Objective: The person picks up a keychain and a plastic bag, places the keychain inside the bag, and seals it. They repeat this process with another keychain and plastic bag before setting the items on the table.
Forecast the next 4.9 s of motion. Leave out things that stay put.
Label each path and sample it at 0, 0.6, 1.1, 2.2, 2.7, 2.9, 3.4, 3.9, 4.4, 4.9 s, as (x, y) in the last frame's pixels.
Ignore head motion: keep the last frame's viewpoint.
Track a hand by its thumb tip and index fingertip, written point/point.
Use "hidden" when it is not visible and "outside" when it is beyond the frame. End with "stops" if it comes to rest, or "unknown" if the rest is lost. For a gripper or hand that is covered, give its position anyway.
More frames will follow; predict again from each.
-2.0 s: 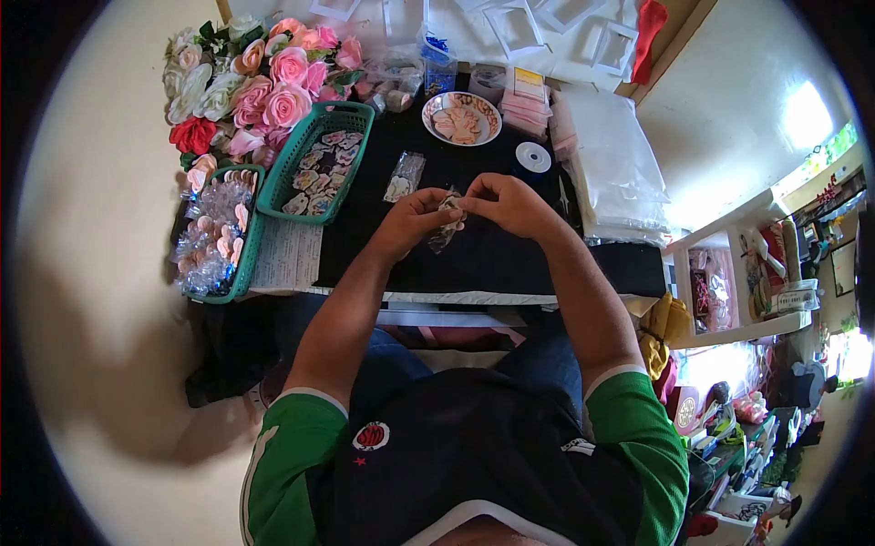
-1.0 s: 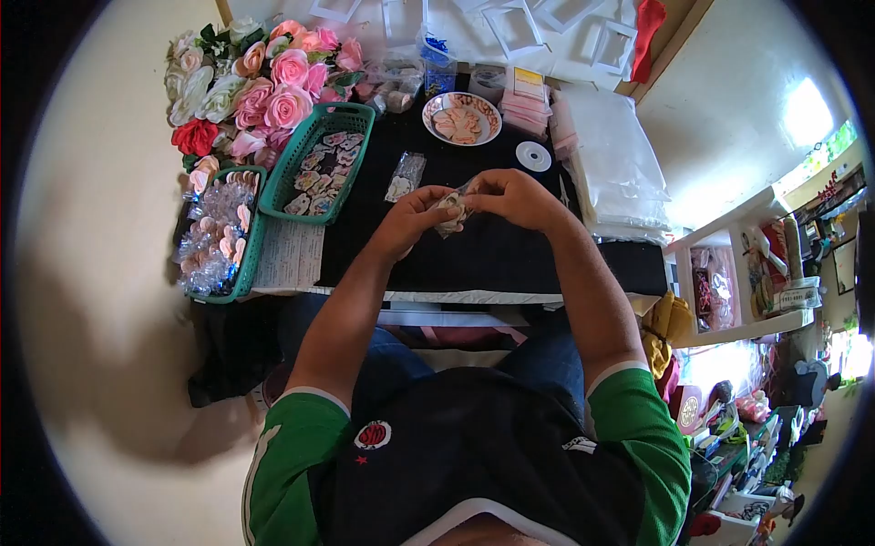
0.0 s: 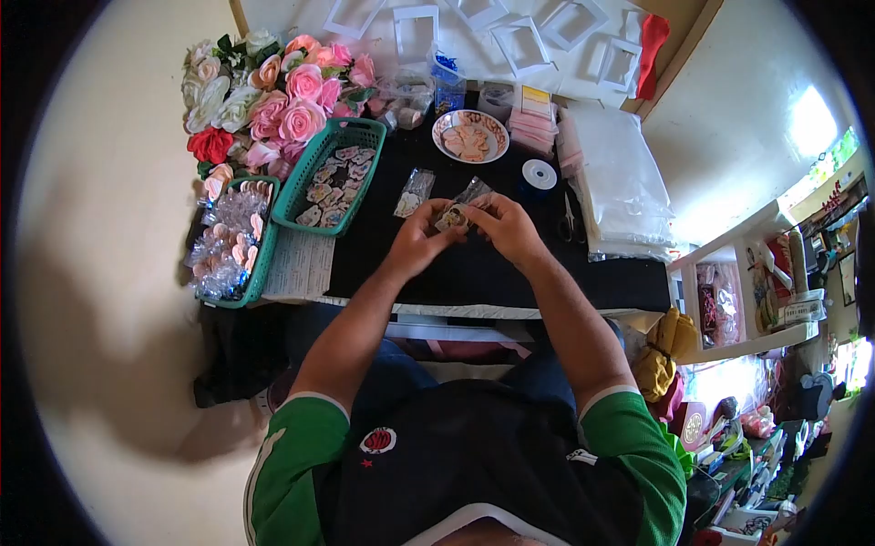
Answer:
printed figure keychain: (453, 218) (403, 204) stops
small clear plastic bag: (462, 206) (414, 193) stops
printed figure keychain: hidden hidden hidden hidden hidden hidden (320, 155) (434, 210) (456, 224) (455, 223)
left hand: (463, 230)/(456, 206) (417, 207)/(403, 200) (418, 211)/(406, 204) (418, 205)/(403, 197) (347, 168)/(341, 161) (316, 187)/(315, 177) (322, 151)/(314, 134) (435, 210)/(427, 203) (451, 231)/(439, 227) (451, 234)/(443, 233)
right hand: (467, 210)/(471, 214) (441, 211)/(445, 204) (437, 230)/(436, 212) (436, 228)/(437, 206) (438, 224)/(440, 211) (438, 223)/(441, 212) (434, 221)/(441, 211) (447, 211)/(452, 205) (478, 215)/(484, 205) (628, 220)/(631, 217)

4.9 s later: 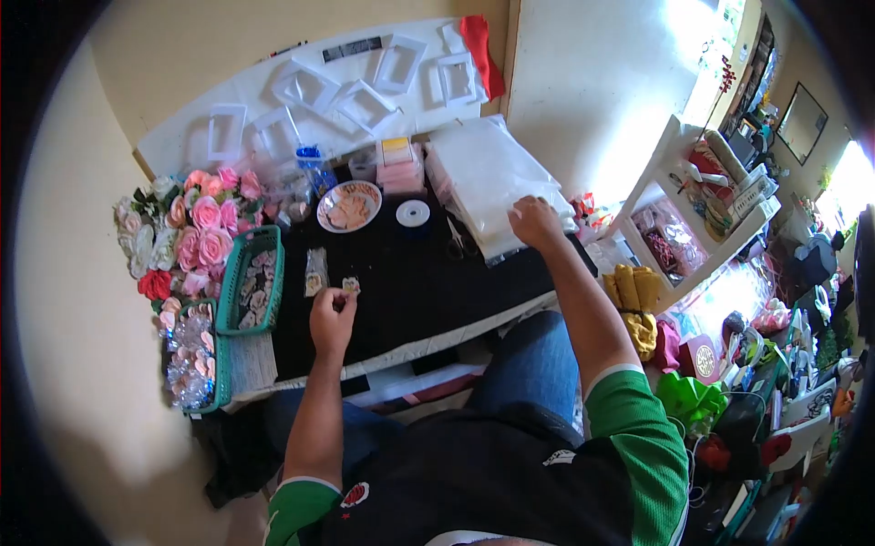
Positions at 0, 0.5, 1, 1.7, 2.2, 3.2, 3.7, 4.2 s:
printed figure keychain: (351, 285) (350, 287) (349, 288) (348, 285) (343, 290) (363, 274) (375, 263) (376, 239)
small clear plastic bag: hidden hidden hidden (477, 244) (323, 299) (332, 294) (350, 264) (355, 267)
left hand: (352, 296)/(345, 298) (351, 297)/(339, 290) (353, 297)/(344, 293) (356, 294)/(352, 291) (315, 286)/(317, 292) (326, 291)/(328, 296) (349, 257)/(351, 259) (357, 259)/(358, 262)
right hand: (510, 214)/(516, 209) (498, 202)/(507, 199) (515, 191)/(526, 197) (466, 209)/(464, 224) (347, 289)/(353, 293) (362, 271)/(368, 265) (372, 257)/(377, 253) (376, 229)/(373, 221)

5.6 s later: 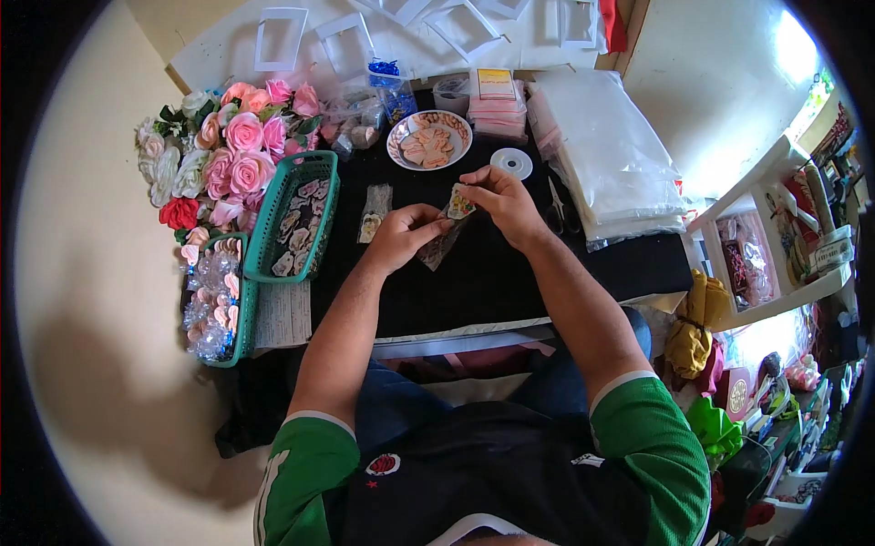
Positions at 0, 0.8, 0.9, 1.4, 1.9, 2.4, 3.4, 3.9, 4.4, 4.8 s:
printed figure keychain: (459, 202) (442, 216) (442, 216) (443, 218) (442, 221) (443, 222) (437, 230) (445, 224) (446, 211) (441, 214)
small clear plastic bag: (442, 242) (438, 238) (438, 236) (438, 236) (439, 233) (440, 233) (433, 237) (444, 227) (445, 213) (442, 217)
left hand: (447, 222)/(445, 221) (444, 218)/(439, 218) (443, 219)/(440, 217) (445, 219)/(442, 214) (445, 220)/(441, 212) (444, 221)/(440, 212) (442, 222)/(440, 209) (439, 218)/(440, 206) (438, 215)/(438, 204) (441, 217)/(442, 215)
right hand: (463, 189)/(462, 182) (451, 198)/(446, 199) (453, 197)/(445, 200) (454, 198)/(449, 200) (456, 191)/(452, 200) (456, 190)/(453, 195) (445, 208)/(448, 210) (456, 196)/(458, 196) (456, 192)/(459, 198) (452, 196)/(454, 203)

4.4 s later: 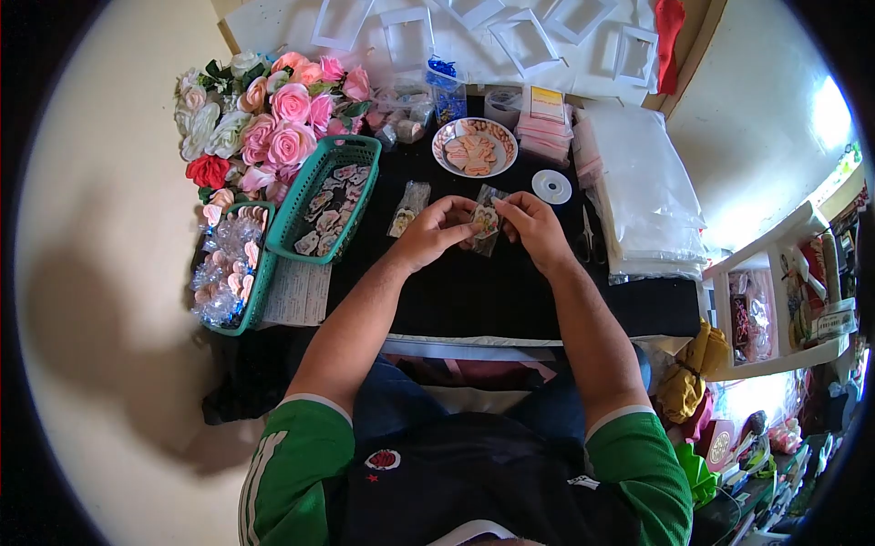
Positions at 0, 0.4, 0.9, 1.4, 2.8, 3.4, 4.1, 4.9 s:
printed figure keychain: (484, 221) (479, 223) (477, 222) (474, 228) (404, 228) stops
small clear plastic bag: (483, 222) (479, 226) (481, 218) (478, 227) (430, 205) (411, 207) stops
left hand: (476, 223)/(477, 212) (478, 226)/(478, 224) (478, 223)/(478, 222) (478, 226)/(479, 223) (423, 226)/(420, 220) (417, 223)/(407, 215) (419, 223)/(411, 210) (415, 218)/(393, 204)
right hand: (497, 204)/(498, 211) (492, 208)/(492, 214) (501, 199)/(500, 206) (488, 211)/(490, 218) (493, 204)/(476, 212) stops

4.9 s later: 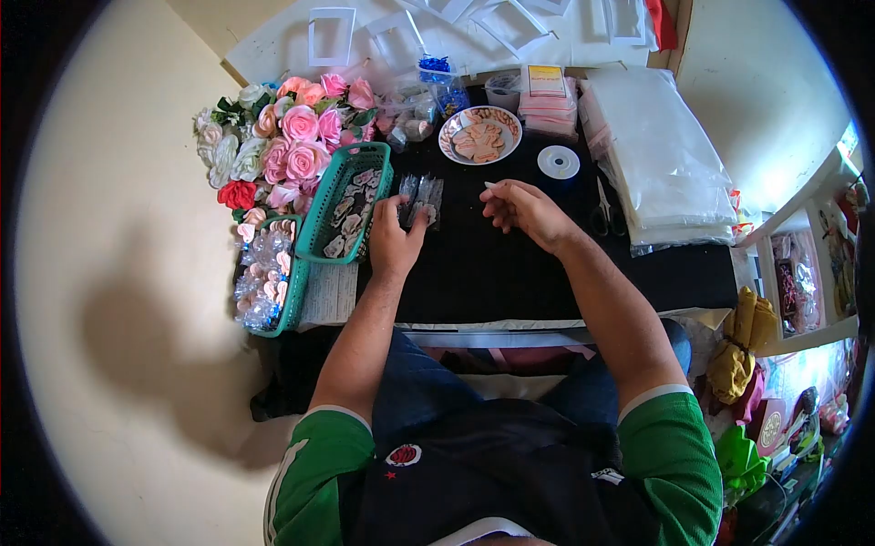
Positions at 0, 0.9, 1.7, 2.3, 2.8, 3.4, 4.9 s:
small clear plastic bag: hidden hidden hidden (664, 218) (493, 225) (481, 256) (472, 243)
left hand: (426, 211)/(404, 201) (437, 221)/(422, 210) (433, 221)/(417, 208) (430, 221)/(417, 213) (477, 225)/(482, 226) (462, 249)/(459, 247) (440, 238)/(441, 238)
right hand: (495, 185)/(485, 198) (494, 185)/(484, 199) (651, 193)/(657, 182) (656, 210)/(660, 207) (512, 247)/(509, 245) (642, 211)/(663, 195) (474, 216)/(469, 213)

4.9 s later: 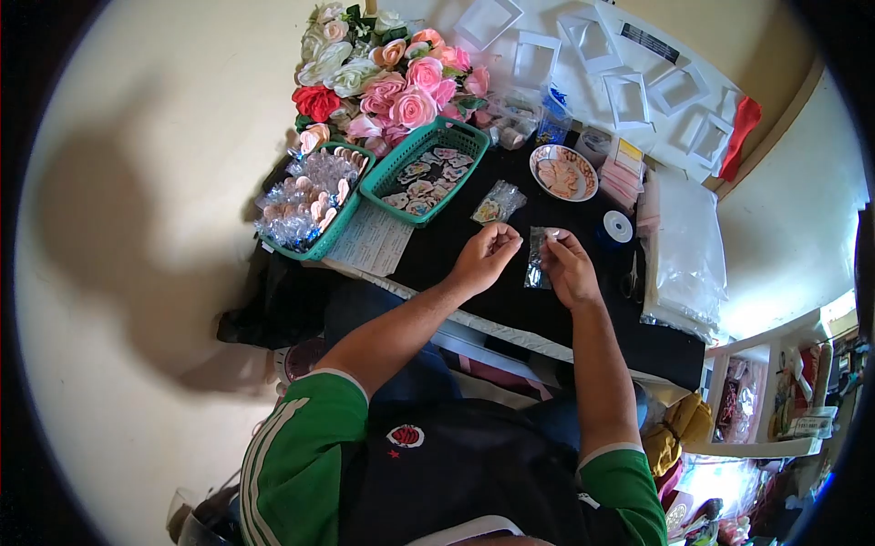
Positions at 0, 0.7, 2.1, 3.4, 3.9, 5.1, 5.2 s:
printed figure keychain: hidden hidden (463, 187) (564, 240) (560, 231) (571, 228) (570, 229)
left hand: (520, 241)/(517, 242) (400, 201)/(401, 190) (472, 189)/(465, 177) (534, 234)/(532, 237) (537, 237)/(534, 242) (539, 250)/(538, 250) (538, 252)/(537, 253)
right hand: (553, 237)/(549, 233) (558, 241)/(562, 232) (558, 237)/(556, 227) (577, 230)/(568, 230) (578, 228)/(569, 228) (590, 229)/(578, 227) (589, 229)/(578, 227)

